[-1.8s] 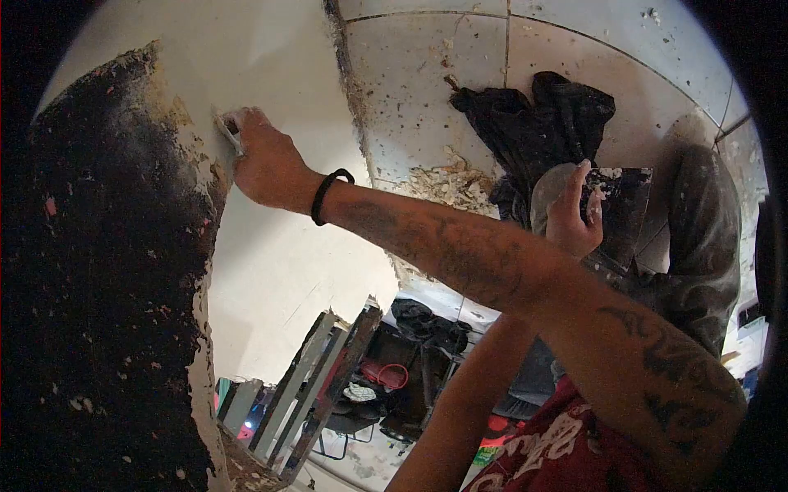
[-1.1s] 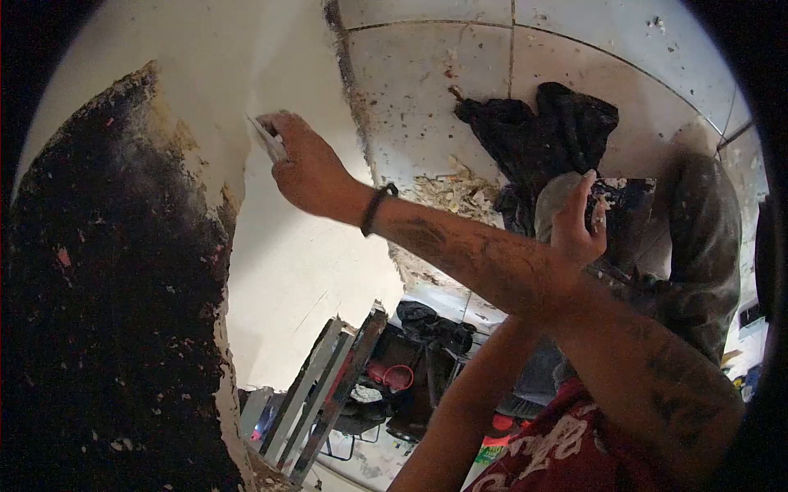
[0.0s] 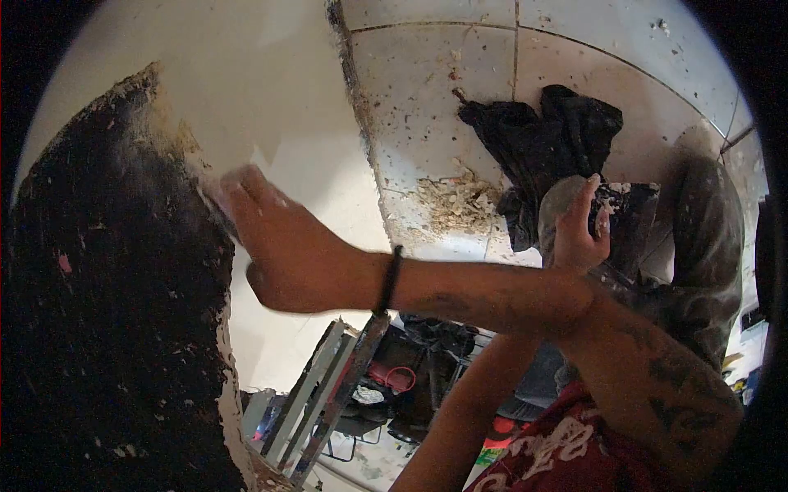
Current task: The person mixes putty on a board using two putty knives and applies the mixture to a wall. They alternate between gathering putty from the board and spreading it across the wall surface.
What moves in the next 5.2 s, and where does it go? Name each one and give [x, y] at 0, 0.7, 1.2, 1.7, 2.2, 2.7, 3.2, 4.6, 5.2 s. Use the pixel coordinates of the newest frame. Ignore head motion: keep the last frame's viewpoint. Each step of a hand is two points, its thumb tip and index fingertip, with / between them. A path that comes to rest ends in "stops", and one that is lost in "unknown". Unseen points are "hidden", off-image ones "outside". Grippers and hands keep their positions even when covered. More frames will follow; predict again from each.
putty-smeared metal putty knife: [219, 210] [232, 128] [229, 186] [245, 134] [244, 205] [216, 116] [238, 166] [164, 89] [649, 308]
right hand: [255, 255]/[222, 189] [243, 153]/[232, 116] [258, 224]/[234, 169] [254, 164]/[238, 121] [279, 225]/[237, 172] [230, 140]/[218, 99] [263, 196]/[231, 139] [182, 128]/[175, 76] [662, 293]/[671, 286]

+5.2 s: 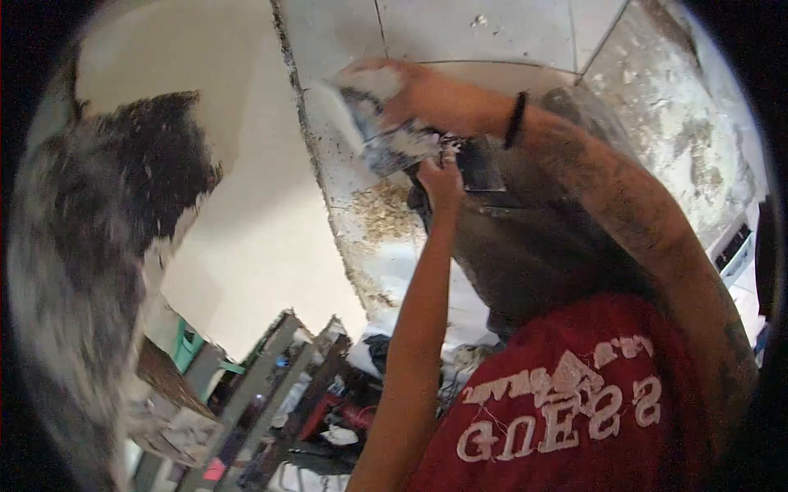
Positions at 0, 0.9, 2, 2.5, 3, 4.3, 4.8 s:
putty-smeared metal putty knife: [376, 127] [735, 295] [685, 230] [704, 202] [703, 196] [709, 363] [666, 254]
wide blue steel putty knife: [474, 166] [593, 301] [481, 216] [487, 202] [492, 200] [639, 350] [577, 379]
left hand: [453, 150]/[435, 143] [572, 325]/[561, 290] [489, 223]/[490, 200] [487, 210]/[481, 188] [488, 209]/[491, 189] [616, 352]/[625, 352] [555, 382]/[551, 372]
right hand: [391, 122]/[353, 101] [707, 319]/[753, 289] [688, 248]/[687, 229] [703, 223]/[703, 206] [705, 218]/[702, 206] [695, 369]/[721, 371] [687, 258]/[670, 245]

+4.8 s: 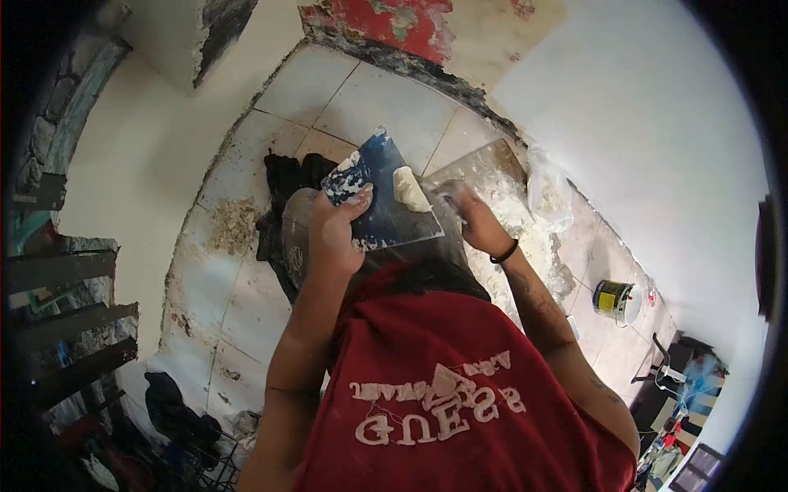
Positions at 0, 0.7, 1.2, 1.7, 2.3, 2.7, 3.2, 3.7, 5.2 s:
putty-smeared metal putty knife: [448, 204] [387, 214] [388, 170] [400, 154] [368, 230] [384, 170] [379, 193] [404, 142] [400, 154]
wide blue steel putty knife: [384, 194] [341, 182] [355, 184] [354, 193] [331, 175] [338, 169] [327, 167] [348, 177] [351, 168]
left hand: [369, 194]/[367, 177] [339, 181]/[332, 169] [337, 181]/[333, 167] [339, 180]/[338, 169] [322, 161]/[318, 159] [323, 168]/[326, 157] [320, 166]/[318, 155] [326, 171]/[326, 158] [323, 157]/[331, 152]
right hand: [468, 217]/[447, 185] [415, 228]/[383, 206] [416, 189]/[373, 154] [430, 172]/[388, 147] [404, 216]/[368, 202] [408, 185]/[368, 153] [409, 204]/[364, 175] [432, 166]/[382, 126] [417, 175]/[384, 132]

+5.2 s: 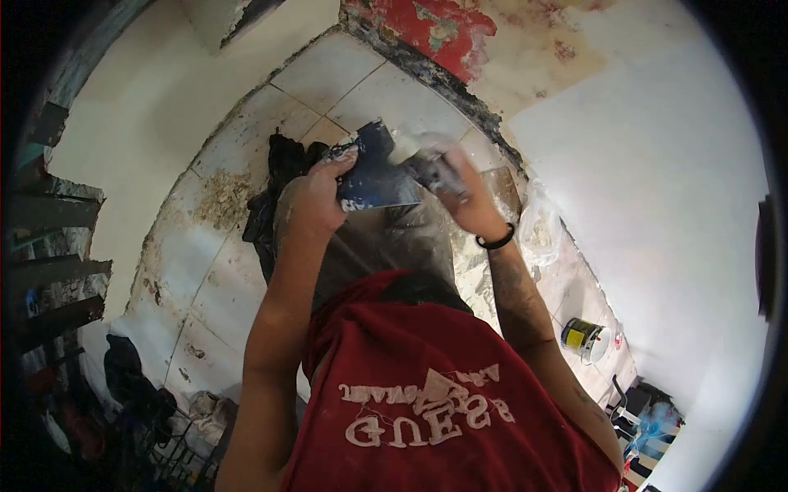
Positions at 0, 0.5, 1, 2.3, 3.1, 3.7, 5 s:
putty-smeared metal putty knife: [431, 170] [418, 174] [417, 180] [425, 189] [392, 141] [237, 72] [232, 50]
wide blue steel putty knife: [373, 170] [347, 158] [342, 156] [364, 185] [315, 194] [321, 181] [324, 176]
left hand: [349, 152]/[356, 149] [336, 148]/[333, 139] [333, 146]/[328, 139] [354, 164]/[360, 163] [306, 172]/[306, 171] [310, 164]/[308, 167] [314, 163]/[314, 163]
right hand: [440, 193]/[424, 145] [438, 209]/[407, 166] [443, 207]/[403, 172] [453, 214]/[414, 180] [399, 140]/[397, 120] [238, 71]/[242, 62] [220, 61]/[234, 54]

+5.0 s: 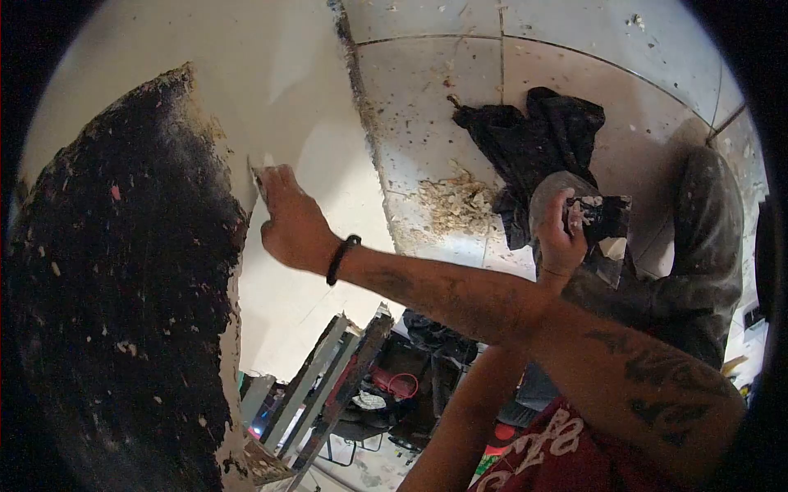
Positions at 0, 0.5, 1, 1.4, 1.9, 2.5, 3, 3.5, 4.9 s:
putty-smeared metal putty knife: [259, 184] [300, 164] [267, 170] [263, 213] [291, 163] [263, 213] [316, 178] [262, 157] [300, 148]
right hand: [277, 222]/[267, 178] [310, 192]/[294, 150] [284, 191]/[267, 155] [291, 247]/[260, 193] [301, 172]/[282, 138] [287, 246]/[257, 189] [329, 190]/[299, 147] [272, 175]/[258, 142] [310, 165]/[280, 126]

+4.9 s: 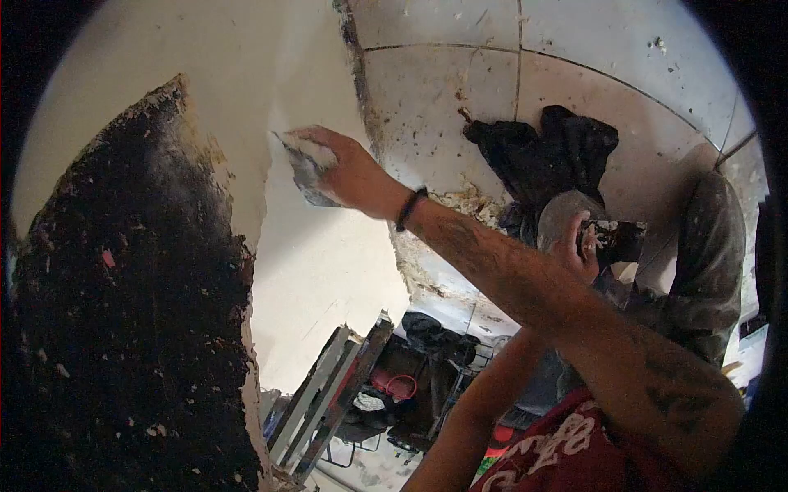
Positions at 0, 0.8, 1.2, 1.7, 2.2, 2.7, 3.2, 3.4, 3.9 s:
putty-smeared metal putty knife: [309, 170] [256, 187] [299, 177] [486, 141] hidden hidden outside hidden [634, 491]
wide blue steel putty knife: [617, 255] [615, 254] [616, 253] [581, 237] [669, 329] outside outside outside [595, 483]
left hand: [587, 233]/[583, 213] [587, 232]/[583, 212] [588, 230]/[582, 209] [605, 229]/[591, 214] [649, 343]/[655, 326] outside outside outside outside/[559, 479]
right hand: [320, 188]/[286, 144] [271, 220]/[249, 165] [309, 196]/[287, 145] [517, 125]/[487, 99] unknown

